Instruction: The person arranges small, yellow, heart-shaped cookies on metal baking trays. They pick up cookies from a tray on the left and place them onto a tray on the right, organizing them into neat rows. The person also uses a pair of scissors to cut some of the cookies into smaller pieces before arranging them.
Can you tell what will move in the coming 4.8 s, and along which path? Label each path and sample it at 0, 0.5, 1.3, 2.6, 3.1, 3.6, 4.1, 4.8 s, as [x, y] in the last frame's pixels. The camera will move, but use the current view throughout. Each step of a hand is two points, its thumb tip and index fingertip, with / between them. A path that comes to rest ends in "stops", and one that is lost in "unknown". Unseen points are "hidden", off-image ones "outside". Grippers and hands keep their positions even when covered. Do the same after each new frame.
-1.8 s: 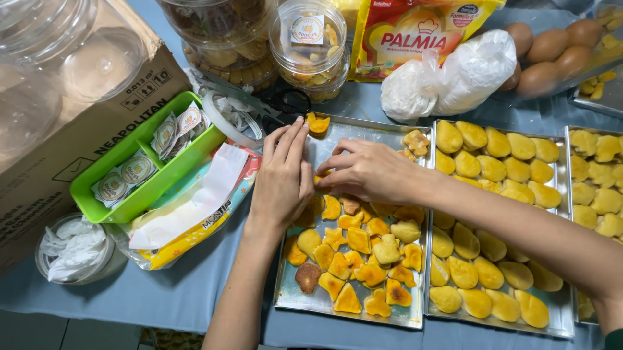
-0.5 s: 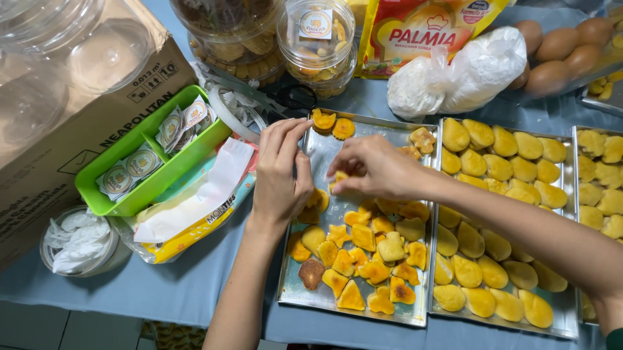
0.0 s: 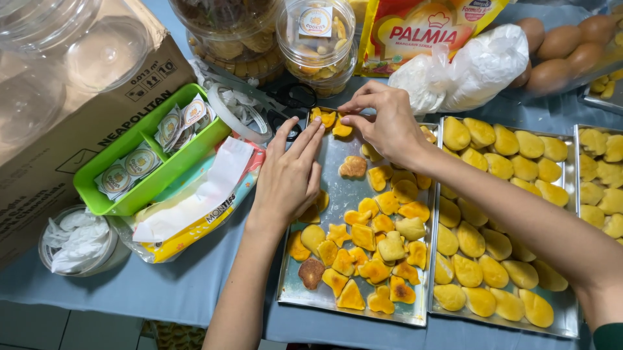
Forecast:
orange heart-shaped cookie: [380, 177] [380, 177] [378, 177] [366, 133] stops
small glazed orange cookie: hidden hidden hidden [422, 179] [420, 170] [357, 122] stops
left hand: [310, 161]/[322, 127] [311, 162]/[322, 127] [339, 190]/[360, 167] [341, 191]/[356, 177] [341, 191]/[356, 177] [340, 192]/[357, 176] [348, 190]/[354, 164] [351, 196]/[360, 175]
right hand: [345, 118]/[340, 107] [345, 132]/[344, 119] [378, 191]/[380, 170] [393, 151]/[390, 148] [421, 183]/[424, 173] [372, 128]/[368, 124] [381, 147]/[381, 141] [400, 197]/[406, 181]

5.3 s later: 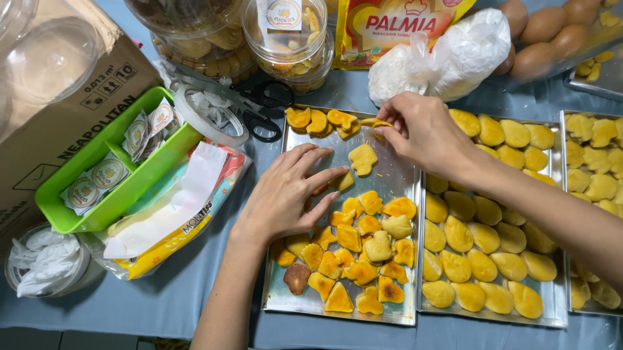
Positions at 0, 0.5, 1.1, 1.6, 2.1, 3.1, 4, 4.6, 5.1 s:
round orange cookie: [375, 122] [373, 137] [373, 130] stops
orange tulip-shaped cookie: [370, 202] [370, 202] [370, 202] [370, 202] [390, 192] [394, 137] stops
orange leaf-shaped cookie: [399, 207] [399, 207] [399, 207] [399, 207] [399, 207] [399, 207] [396, 203] [403, 126] [403, 128]
right hand: [381, 132]/[382, 121] [387, 131]/[393, 129] [385, 141]/[385, 141] [370, 156]/[373, 145] [384, 202]/[392, 189] [398, 152]/[396, 134] [402, 213]/[407, 199] [413, 124]/[410, 124] [404, 144]/[407, 123]

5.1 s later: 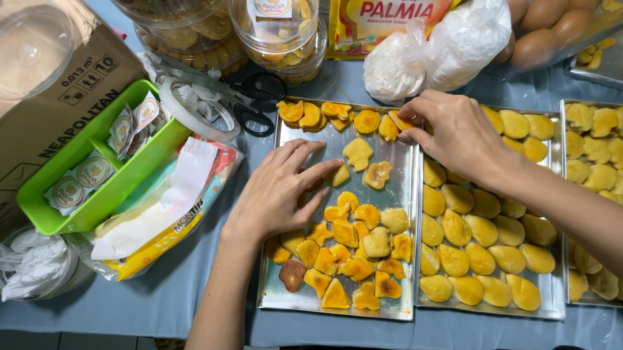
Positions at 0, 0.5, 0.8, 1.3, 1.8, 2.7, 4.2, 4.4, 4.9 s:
rounded orange cookie: [367, 215] [367, 215] [367, 215] [364, 213] [302, 152] [288, 133] [288, 133] [288, 133] hidden
small orange heart cookie: [348, 201] [348, 201] [348, 201] [348, 201] [348, 201] hidden [333, 212] [342, 219] [315, 142]
left hand: [327, 190]/[339, 162] [328, 190]/[340, 161] [327, 184]/[335, 160] [332, 189]/[340, 170] [276, 143]/[287, 137] [267, 140]/[273, 136] [284, 143]/[286, 137] [294, 150]/[295, 143] [288, 159]/[297, 135]
right hand: [401, 136]/[404, 114] [385, 145]/[395, 119] [378, 163]/[386, 143] [368, 222]/[365, 210] [306, 157]/[304, 142] [295, 205]/[303, 186] [341, 214]/[350, 207] [345, 223]/[354, 216] [320, 141]/[321, 127]

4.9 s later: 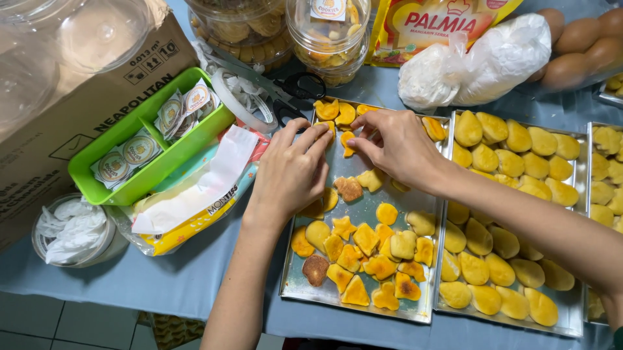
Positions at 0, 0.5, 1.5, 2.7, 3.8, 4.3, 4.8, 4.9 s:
small round orange cookie: [386, 213] [386, 213] [345, 137] stops
orange diamond-shaped cookie: [366, 238] [366, 238] [366, 238] [366, 238] [372, 146] stops
orange star-shaped cookie: [343, 227] [343, 227] [343, 227] [343, 227] [343, 227] [343, 227] [351, 226] [360, 193]
right hand: [351, 142]/[353, 129] [357, 154]/[354, 145] [353, 140]/[353, 129] [347, 228]/[352, 219] [373, 146]/[375, 126] [362, 185]/[362, 174] [350, 233]/[353, 224] [358, 209]/[360, 196]

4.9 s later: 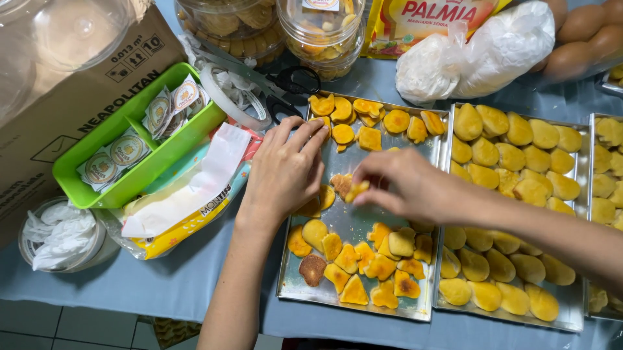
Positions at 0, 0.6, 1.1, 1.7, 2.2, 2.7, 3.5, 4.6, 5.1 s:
orange star-shaped cookie: [357, 191] [370, 136] stops
orange crescent cookie: [326, 197] [326, 197] [339, 189] [357, 177] [342, 132] stops
orange heart-shaped cookie: [380, 233] [380, 233] [380, 233] [380, 233] [380, 233] [380, 233] [376, 239] [390, 151] [392, 147]
pale yellow flower-shaped cookie: [390, 160] [390, 160] [390, 160] hidden hidden [390, 171] [346, 201] stops
pale cookie with browned patch: [411, 178] [411, 178] [411, 178] [411, 178] [411, 178] [408, 187] [371, 187] stops
right hand: [355, 206]/[357, 193] [371, 150]/[375, 125] [328, 201]/[328, 185] [348, 170]/[352, 159] [348, 127]/[344, 119] [395, 170]/[391, 165] [378, 250]/[373, 229] [396, 158]/[394, 148] [394, 196]/[394, 188]

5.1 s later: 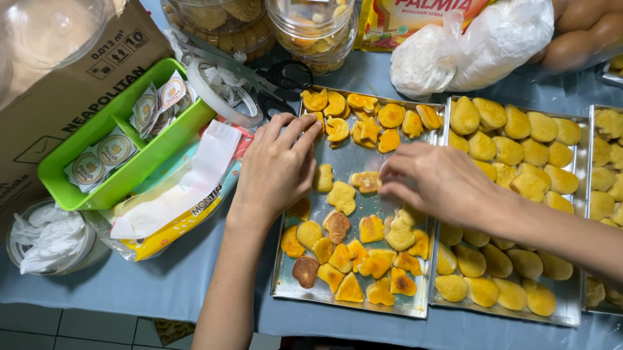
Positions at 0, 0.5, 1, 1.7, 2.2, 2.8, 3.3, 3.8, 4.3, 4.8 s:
orange scalloped cookie: [371, 228] [372, 221] [400, 137] [390, 132] [388, 137] stops
small orange star cookie: hidden hidden [404, 237] [404, 237] [404, 237] hidden hidden [410, 155] [406, 149] [410, 147]
right hand: [390, 192]/[390, 183] [377, 230]/[378, 215] [395, 150]/[409, 127] [384, 139]/[396, 120] [390, 152]/[396, 129] [399, 240]/[402, 229] [401, 238]/[399, 232] [419, 158]/[420, 155] [424, 154]/[417, 153] [416, 226]/[419, 225]

